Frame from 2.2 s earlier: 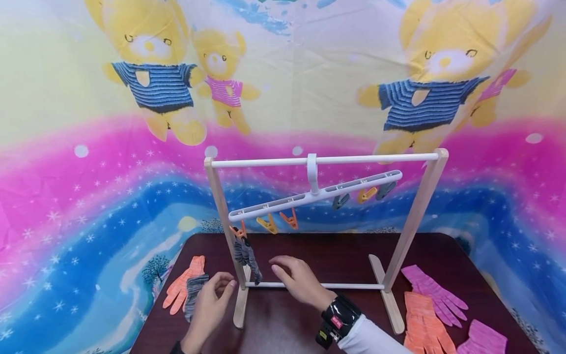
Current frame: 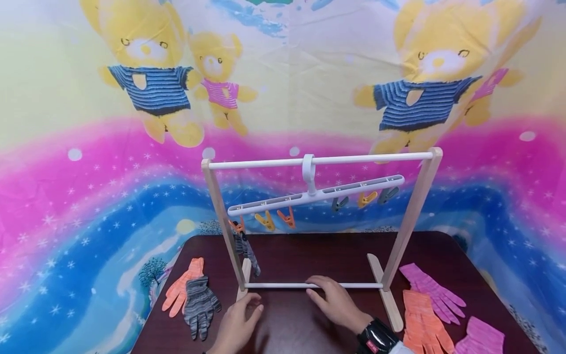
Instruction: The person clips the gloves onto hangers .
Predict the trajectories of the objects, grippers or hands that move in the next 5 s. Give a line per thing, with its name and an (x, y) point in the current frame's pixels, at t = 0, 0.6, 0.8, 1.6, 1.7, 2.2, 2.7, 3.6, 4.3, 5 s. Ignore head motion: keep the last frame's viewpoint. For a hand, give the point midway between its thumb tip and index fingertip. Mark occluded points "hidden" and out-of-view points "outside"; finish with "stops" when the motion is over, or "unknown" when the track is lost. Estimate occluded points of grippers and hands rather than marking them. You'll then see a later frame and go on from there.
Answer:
orange knit glove: (424, 322) (424, 322) (424, 322) (424, 322) (424, 322) (424, 322) (412, 316) (417, 318) (421, 314) (429, 308)
left hand: (266, 303) (275, 304) (278, 304) (286, 311) (287, 312) (292, 318) (297, 322) stops
right hand: (309, 287) (325, 286) (331, 286) (367, 289) (373, 290) (400, 295) (421, 310) (425, 316) (430, 314) (434, 301)

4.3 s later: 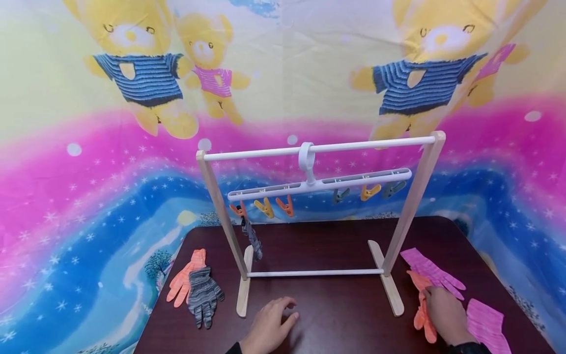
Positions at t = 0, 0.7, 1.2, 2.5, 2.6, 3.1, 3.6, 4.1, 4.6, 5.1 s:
orange knit glove: (423, 306) (431, 302) (424, 295) (399, 296) (397, 298) (382, 292) (360, 281) (343, 269) (333, 264) (328, 264)
left hand: (301, 311) (301, 310) (301, 305) (301, 281) (302, 280) (305, 277) (301, 269) (297, 261) (292, 256) (289, 249)
right hand: (430, 298) (434, 286) (431, 273) (406, 264) (403, 264) (391, 257) (373, 250) (354, 244) (338, 243) (329, 243)

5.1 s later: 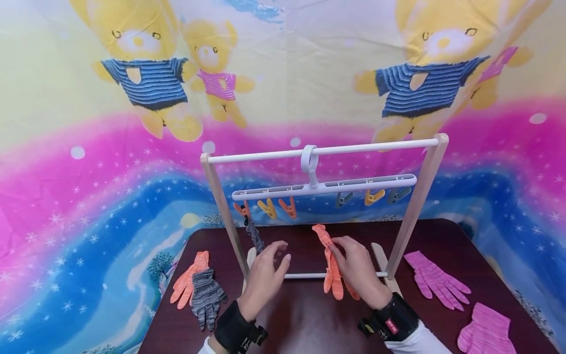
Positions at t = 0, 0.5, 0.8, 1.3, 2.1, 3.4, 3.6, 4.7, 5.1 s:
orange knit glove: (333, 263) (325, 263) (319, 263) (316, 263) (313, 264) stops
left hand: (292, 251) (288, 242) (284, 237) (277, 226) (270, 214) (273, 199) (275, 199) (279, 204) (278, 204)
right hand: (332, 245) (324, 245) (318, 246) (315, 247) (311, 246) stops

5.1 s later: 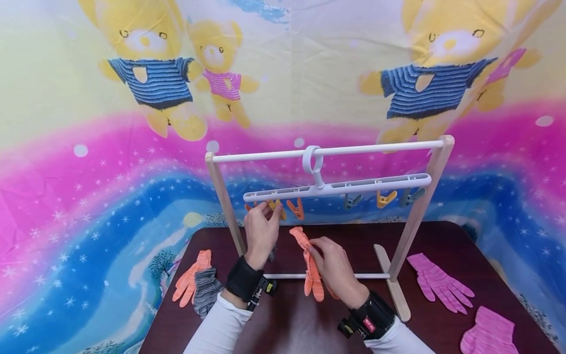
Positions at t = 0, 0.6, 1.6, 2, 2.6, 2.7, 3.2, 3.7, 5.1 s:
orange knit glove: (311, 264) (307, 261) (299, 255) (297, 253) (295, 251) (295, 251) (295, 251) (293, 250) (291, 247)
right hand: (310, 247) (307, 245) (300, 242) (297, 239) (296, 235) stops

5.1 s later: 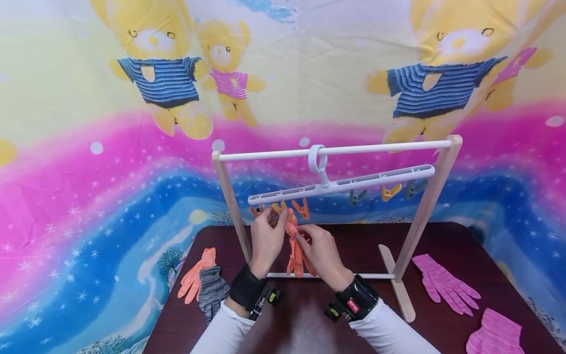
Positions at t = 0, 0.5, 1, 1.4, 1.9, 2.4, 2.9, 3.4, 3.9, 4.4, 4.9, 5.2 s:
orange knit glove: (295, 246) (295, 244) (294, 244) (283, 240) stops
left hand: (286, 209) (289, 214) (291, 224) (291, 229) (289, 235) (288, 243) (285, 253) (285, 260) (283, 273) (285, 283) (285, 290) (283, 291)
right hand: (297, 233) (296, 233) (301, 237) (305, 241) (310, 251) (314, 259) (318, 266) (319, 273) (322, 280) (324, 288) (324, 292) (323, 293)

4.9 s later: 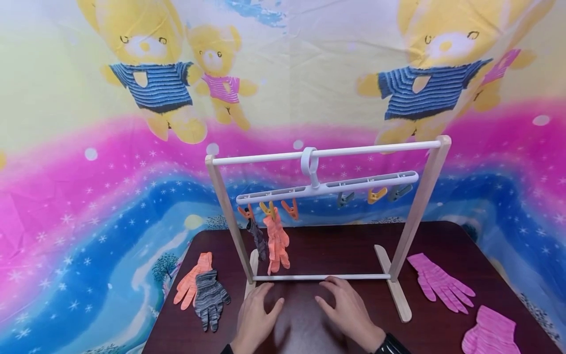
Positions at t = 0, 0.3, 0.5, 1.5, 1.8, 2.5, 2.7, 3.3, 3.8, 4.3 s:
left hand: (281, 292) (279, 293) (278, 295) (259, 301) (250, 300) (228, 297) (224, 298) (221, 302) (217, 308) (212, 314)
right hand: (321, 294) (320, 295) (319, 296) (315, 299) (311, 301) (299, 309) (294, 309) (282, 312) stops

